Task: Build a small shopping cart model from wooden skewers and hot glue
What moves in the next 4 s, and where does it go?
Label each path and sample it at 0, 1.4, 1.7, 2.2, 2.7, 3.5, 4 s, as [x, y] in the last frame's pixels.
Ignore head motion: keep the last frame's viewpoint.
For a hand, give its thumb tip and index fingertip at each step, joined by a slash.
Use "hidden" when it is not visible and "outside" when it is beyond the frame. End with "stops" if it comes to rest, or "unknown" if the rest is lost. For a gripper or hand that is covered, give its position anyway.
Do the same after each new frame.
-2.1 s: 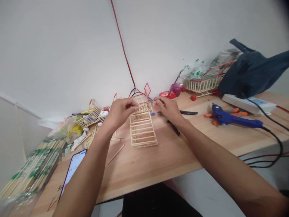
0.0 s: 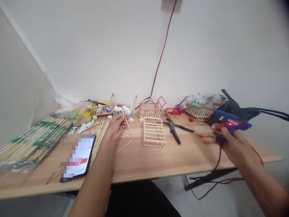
blue hot glue gun: hidden [173, 105] [159, 114] [158, 115] stops
short wooden skewer piece: [126, 121] [137, 122] stops
left hand: [128, 114]/[126, 116] [138, 119]/[139, 121] stops

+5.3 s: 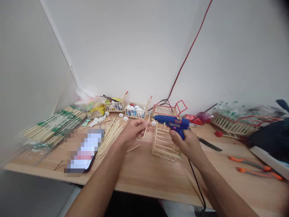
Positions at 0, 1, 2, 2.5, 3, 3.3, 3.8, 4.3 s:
blue hot glue gun: hidden [172, 123] [165, 132] stops
short wooden skewer piece: [147, 127] [146, 125] [139, 123] stops
left hand: [150, 123]/[151, 127] [149, 122]/[149, 124] [140, 117]/[140, 118] stops

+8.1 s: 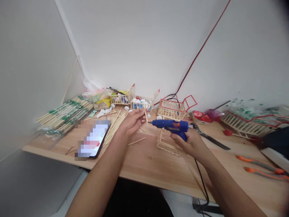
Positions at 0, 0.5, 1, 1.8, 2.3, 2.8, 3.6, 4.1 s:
blue hot glue gun: [172, 125] [172, 126] [180, 121] [194, 127] [255, 162] [259, 166] [268, 167] [268, 167]
short wooden skewer piece: [146, 116] [146, 116] [146, 117] [137, 105] [142, 109] [145, 110] [149, 112] [171, 114]
left hand: [148, 111]/[147, 112] [147, 110]/[146, 110] [148, 110]/[147, 111] [137, 102]/[136, 101] [143, 103]/[142, 104] [146, 103]/[144, 104] [151, 106]/[149, 107] [176, 112]/[174, 115]
right hand: [171, 133]/[175, 139] [170, 134]/[174, 139] [177, 130]/[174, 134] [195, 134]/[193, 123] [249, 165]/[250, 159] [255, 170]/[253, 162] [266, 148]/[258, 138] [203, 112]/[197, 112]

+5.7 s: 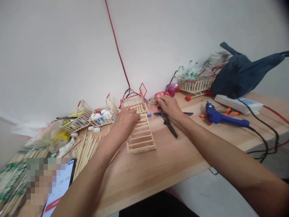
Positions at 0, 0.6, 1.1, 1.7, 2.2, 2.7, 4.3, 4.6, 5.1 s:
short wooden skewer piece: [142, 115] [143, 115] [136, 119] [127, 125] [129, 126] [129, 126] [130, 125] [131, 125] hidden
left hand: [139, 120]/[138, 123] [140, 119]/[139, 122] [112, 121]/[116, 121] [119, 129]/[122, 131] [123, 131]/[127, 130] [124, 132]/[129, 132] unknown
right hand: [158, 99]/[157, 104] [159, 99]/[157, 104] [148, 105]/[145, 107] [133, 123]/[134, 123] [132, 123]/[135, 123] [132, 122]/[135, 123] [134, 122]/[136, 123] [132, 117]/[131, 116] [131, 152]/[127, 127]

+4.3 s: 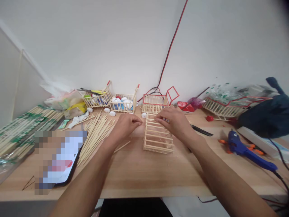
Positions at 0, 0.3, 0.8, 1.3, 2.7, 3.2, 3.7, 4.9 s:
blue hot glue gun: [243, 149] [243, 149] [243, 149] [243, 149] [239, 146] [247, 106] [173, 114] [167, 120]
short wooden skewer piece: [122, 146] [122, 146] [122, 146] [122, 146] [123, 112] [125, 112] [132, 119] [134, 125]
right hand: [156, 119]/[157, 121] [160, 114]/[156, 113] [150, 146]/[151, 121] [151, 143]/[151, 120] [240, 151]/[242, 147] [233, 109]/[218, 111] [169, 122]/[164, 125] [162, 130]/[161, 132]

